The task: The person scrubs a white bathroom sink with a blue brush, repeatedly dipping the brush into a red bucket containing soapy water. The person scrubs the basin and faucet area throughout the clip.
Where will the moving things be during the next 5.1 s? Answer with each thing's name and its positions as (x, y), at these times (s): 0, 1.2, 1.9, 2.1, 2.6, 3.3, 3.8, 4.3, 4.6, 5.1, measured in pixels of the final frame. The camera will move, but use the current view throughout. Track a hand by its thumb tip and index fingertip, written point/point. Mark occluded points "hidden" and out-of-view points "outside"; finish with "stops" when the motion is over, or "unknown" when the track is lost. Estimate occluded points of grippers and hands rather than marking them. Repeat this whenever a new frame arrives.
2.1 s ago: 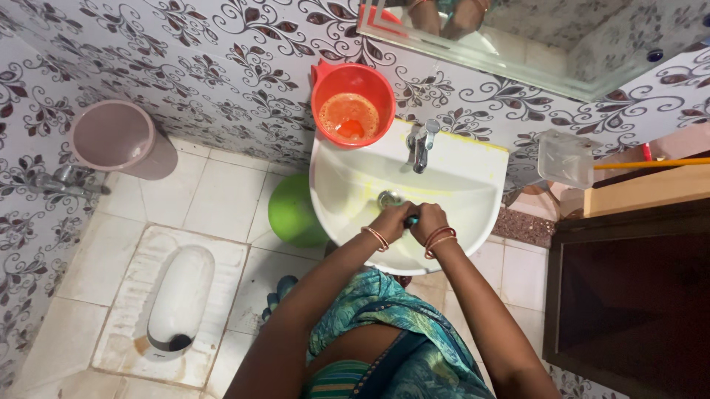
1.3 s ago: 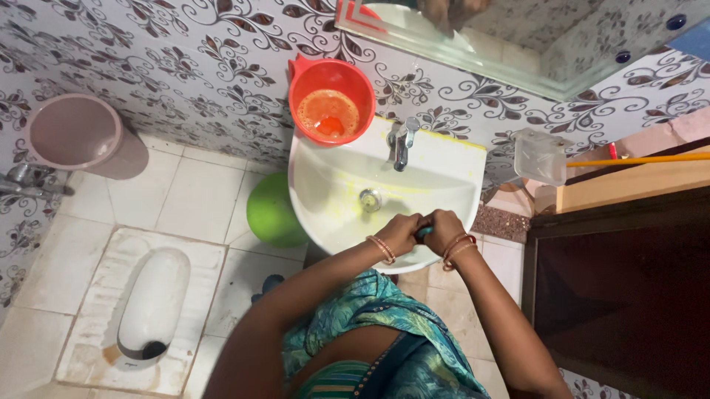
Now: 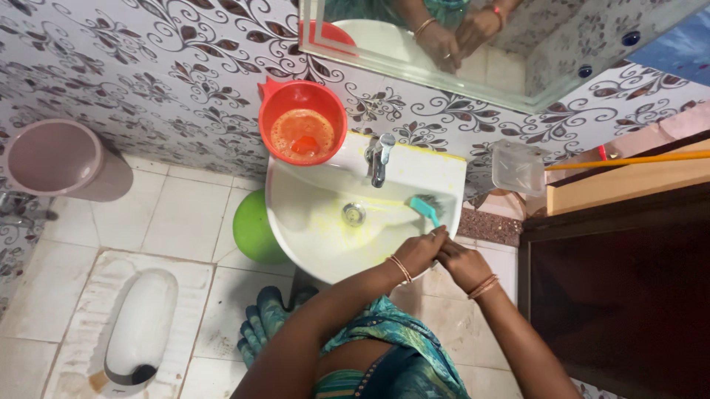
turquoise scrub brush: (437, 226) (441, 214) (328, 188) (356, 194) (404, 203) (333, 196) (435, 213) (409, 226) (380, 253) (410, 248)
left hand: (434, 250)/(443, 228) (446, 235)/(452, 225) (340, 208)/(342, 190) (368, 215)/(372, 199) (410, 222)/(417, 210) (344, 212)/(348, 201) (433, 231)/(442, 217) (409, 242)/(421, 232) (384, 271)/(391, 259) (390, 276)/(399, 248)
right hand: (447, 260)/(438, 254) (462, 253)/(453, 246) (358, 220)/(350, 215) (385, 225)/(376, 220) (429, 234)/(417, 229) (359, 217)/(350, 215) (451, 236)/(435, 230) (418, 251)/(409, 244) (390, 274)/(384, 264) (388, 271)/(389, 265)

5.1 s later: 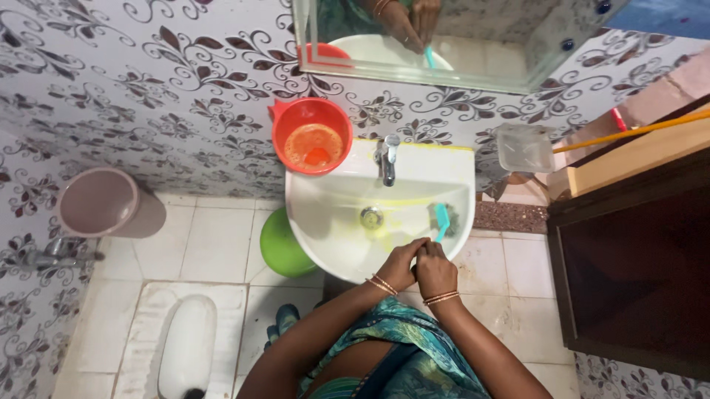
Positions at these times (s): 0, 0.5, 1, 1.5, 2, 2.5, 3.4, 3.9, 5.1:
turquoise scrub brush: (439, 236) (442, 239) (453, 214) (457, 234) (429, 242) (420, 242) (386, 229) (382, 221) (377, 242)
left hand: (424, 265)/(429, 237) (440, 257)/(445, 239) (468, 241)/(456, 204) (464, 243)/(461, 228) (439, 251)/(440, 241) (433, 248)/(430, 240) (393, 237)/(394, 227) (387, 231)/(389, 222) (408, 243)/(400, 236)
right hand: (421, 261)/(421, 255) (439, 258)/(437, 254) (462, 231)/(454, 223) (462, 242)/(454, 232) (446, 253)/(439, 245) (438, 251)/(431, 243) (401, 240)/(394, 231) (397, 236)/(390, 221) (410, 247)/(400, 234)

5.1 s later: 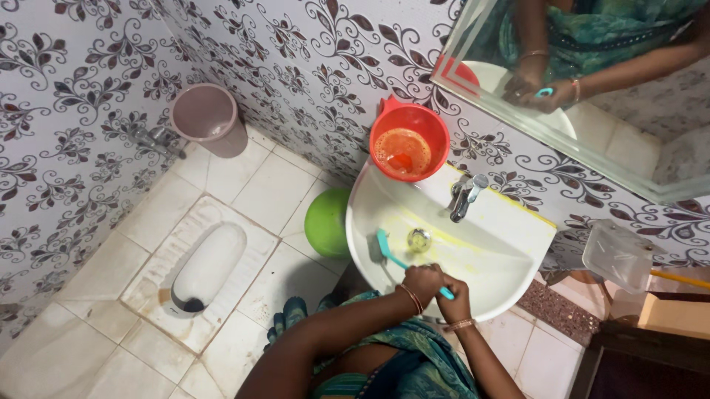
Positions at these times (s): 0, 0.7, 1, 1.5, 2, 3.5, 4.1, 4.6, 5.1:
turquoise scrub brush: (406, 267) (411, 280) (403, 229) (407, 269) (401, 256) (401, 260) (407, 252) (414, 239) (416, 265)
left hand: (434, 284)/(430, 274) (444, 294)/(438, 281) (425, 244)/(423, 233) (436, 283)/(433, 272) (432, 271)/(426, 256) (423, 274)/(422, 266) (423, 263)/(421, 256) (423, 252)/(424, 245) (425, 284)/(427, 272)
right hand: (434, 289)/(431, 272) (442, 300)/(438, 287) (424, 248)/(422, 241) (434, 290)/(431, 276) (426, 274)/(424, 262) (423, 278)/(421, 269) (423, 267)/(422, 256) (425, 257)/(425, 247) (425, 287)/(425, 273)

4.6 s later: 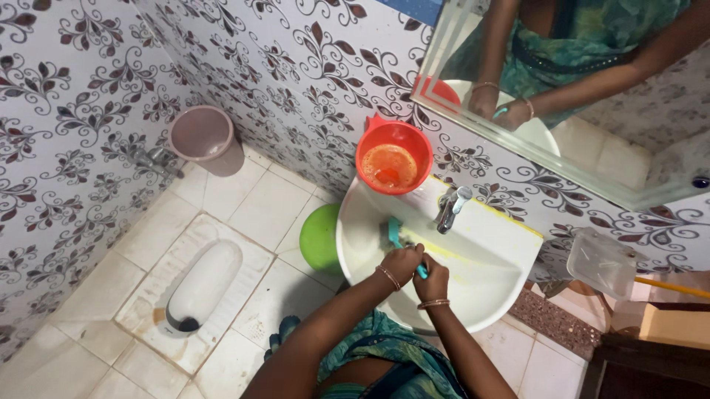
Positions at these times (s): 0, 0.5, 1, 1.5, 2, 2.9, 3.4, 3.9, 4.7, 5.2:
turquoise scrub brush: (405, 248) (407, 275) (423, 294) (423, 264) (428, 288) (399, 163) (466, 238) (428, 292) (403, 285) (434, 300)
left hand: (414, 261)/(415, 255) (416, 294)/(418, 281) (424, 299)/(427, 288) (423, 278)/(427, 265) (434, 301)/(440, 291) (406, 167)/(407, 154) (467, 237)/(469, 227) (431, 288)/(431, 277) (442, 295)/(438, 281) (461, 302)/(458, 290)
right hand: (416, 266)/(416, 256) (416, 296)/(416, 283) (435, 298)/(427, 291) (427, 284)/(426, 275) (444, 312)/(437, 297) (413, 174)/(409, 161) (477, 250)/(478, 240) (439, 292)/(436, 289) (435, 287)/(429, 281) (471, 295)/(460, 289)

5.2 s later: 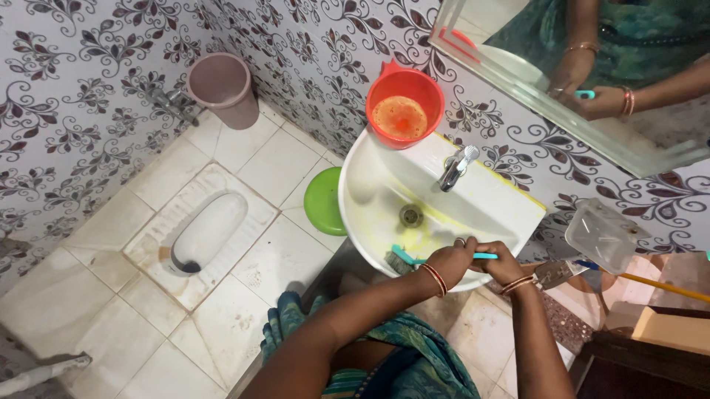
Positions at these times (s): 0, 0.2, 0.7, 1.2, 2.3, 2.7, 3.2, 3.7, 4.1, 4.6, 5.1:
turquoise scrub brush: (437, 259) (406, 231) (425, 249) (404, 224) (400, 227) (412, 200) (405, 212) (401, 238) (403, 198) (399, 198) (400, 234)
left hand: (463, 261)/(461, 251) (439, 238)/(440, 228) (460, 245)/(456, 235) (432, 232)/(432, 222) (422, 241)/(425, 232) (425, 210)/(428, 202) (423, 226)/(424, 218) (418, 251)/(421, 242) (420, 213)/(422, 205) (422, 212)/(422, 202) (416, 248)/(417, 238)
right hand: (474, 258)/(463, 251) (437, 240)/(431, 230) (463, 241)/(454, 236) (428, 234)/(425, 224) (422, 247)/(419, 237) (430, 217)/(427, 207) (424, 232)/(423, 220) (425, 257)/(420, 247) (420, 219)/(419, 214) (417, 218)/(415, 212) (421, 254)/(418, 243)

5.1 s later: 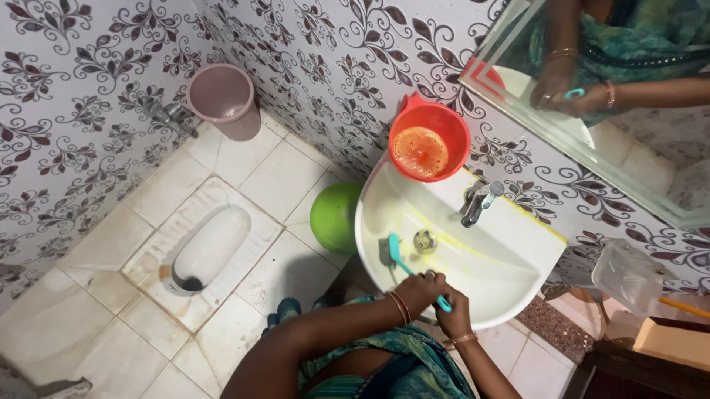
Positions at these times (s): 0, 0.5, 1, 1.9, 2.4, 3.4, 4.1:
turquoise scrub brush: (413, 275) (423, 278) (426, 249) (479, 317) (453, 288) (462, 295) (457, 298)
left hand: (431, 292)/(432, 282) (428, 291)/(435, 280) (436, 265)/(439, 259) (468, 337)/(477, 310) (467, 298)/(472, 283) (465, 303)/(460, 288) (478, 304)/(471, 290)
right hand: (435, 296)/(432, 284) (436, 300)/(432, 281) (439, 275)/(437, 264) (453, 317)/(453, 315) (472, 299)/(468, 292) (474, 304)/(468, 293) (482, 300)/(474, 296)

